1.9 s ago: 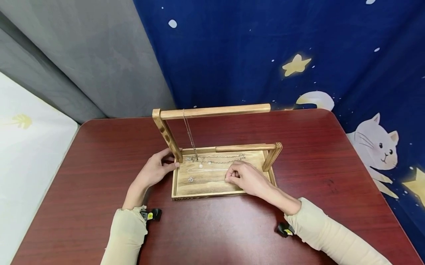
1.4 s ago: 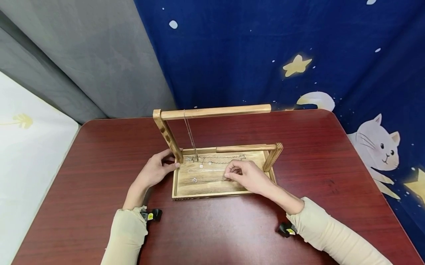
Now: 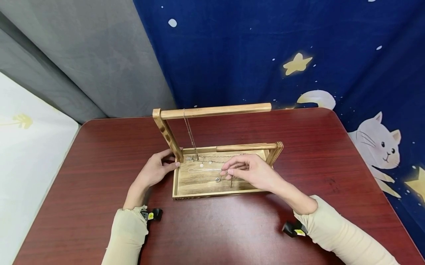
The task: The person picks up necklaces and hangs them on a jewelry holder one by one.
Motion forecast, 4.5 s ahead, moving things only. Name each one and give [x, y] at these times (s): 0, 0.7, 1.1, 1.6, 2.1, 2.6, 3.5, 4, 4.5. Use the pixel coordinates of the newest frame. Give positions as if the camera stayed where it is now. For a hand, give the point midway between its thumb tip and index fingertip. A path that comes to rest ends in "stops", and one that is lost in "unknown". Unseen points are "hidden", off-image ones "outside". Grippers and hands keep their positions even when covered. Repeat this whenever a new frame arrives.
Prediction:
thin chain necklace with silver pendant: [224, 176] [229, 179] [234, 179] [236, 173] [242, 168] [255, 168] [275, 159] [282, 156] [285, 152]
right hand: [220, 172] [224, 173] [228, 172] [234, 167] [241, 163] [252, 159] [274, 148] [282, 145] [286, 143]

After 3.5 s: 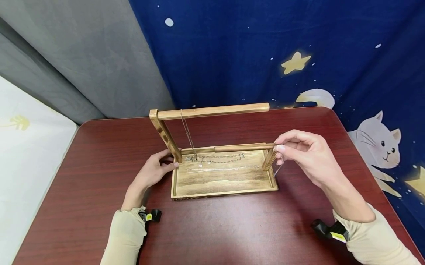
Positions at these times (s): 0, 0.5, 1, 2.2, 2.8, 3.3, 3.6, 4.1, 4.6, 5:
thin chain necklace with silver pendant: [273, 160] [281, 156] [283, 152] [290, 133] [278, 123] [270, 119] [263, 117] [252, 120] [239, 121] [226, 122]
right hand: [273, 148] [281, 145] [285, 143] [295, 122] [283, 111] [272, 108] [265, 105] [253, 107] [235, 107] [223, 107]

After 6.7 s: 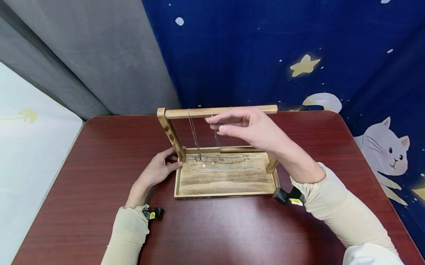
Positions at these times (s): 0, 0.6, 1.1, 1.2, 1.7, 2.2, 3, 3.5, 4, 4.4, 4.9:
right hand: [210, 125] [212, 133] [223, 131] [225, 130] [233, 141] [236, 150] [238, 165] [234, 170] [233, 169] [231, 170] [227, 169]

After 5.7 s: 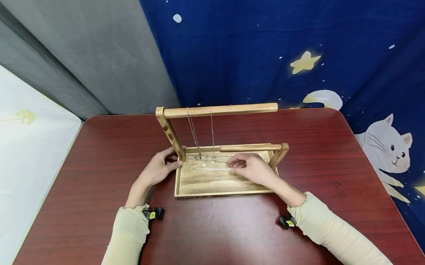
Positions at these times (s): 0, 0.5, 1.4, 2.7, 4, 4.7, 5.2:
right hand: [225, 168] [224, 170] [221, 172] [221, 174] [219, 171] [217, 173] [218, 167]

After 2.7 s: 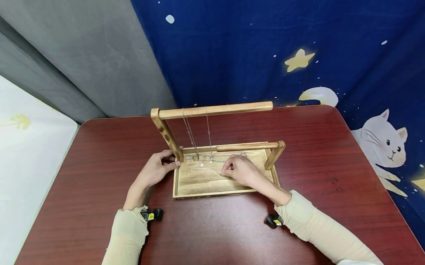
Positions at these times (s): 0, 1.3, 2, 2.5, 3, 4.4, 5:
flat silver snake-chain necklace: [218, 174] [217, 173] [221, 174] [223, 172] [225, 170] [248, 160] [261, 159]
right hand: [219, 174] [217, 171] [214, 173] [215, 167] [217, 164] [246, 150] [263, 148]

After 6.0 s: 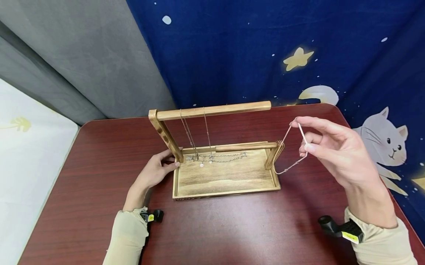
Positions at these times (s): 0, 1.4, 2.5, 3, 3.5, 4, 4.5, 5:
flat silver snake-chain necklace: [290, 149] [287, 128] [270, 121] [258, 122] [246, 123] [242, 125] [233, 127] [229, 129]
right hand: [299, 134] [296, 109] [274, 98] [262, 99] [251, 102] [239, 104] [230, 108] [228, 114]

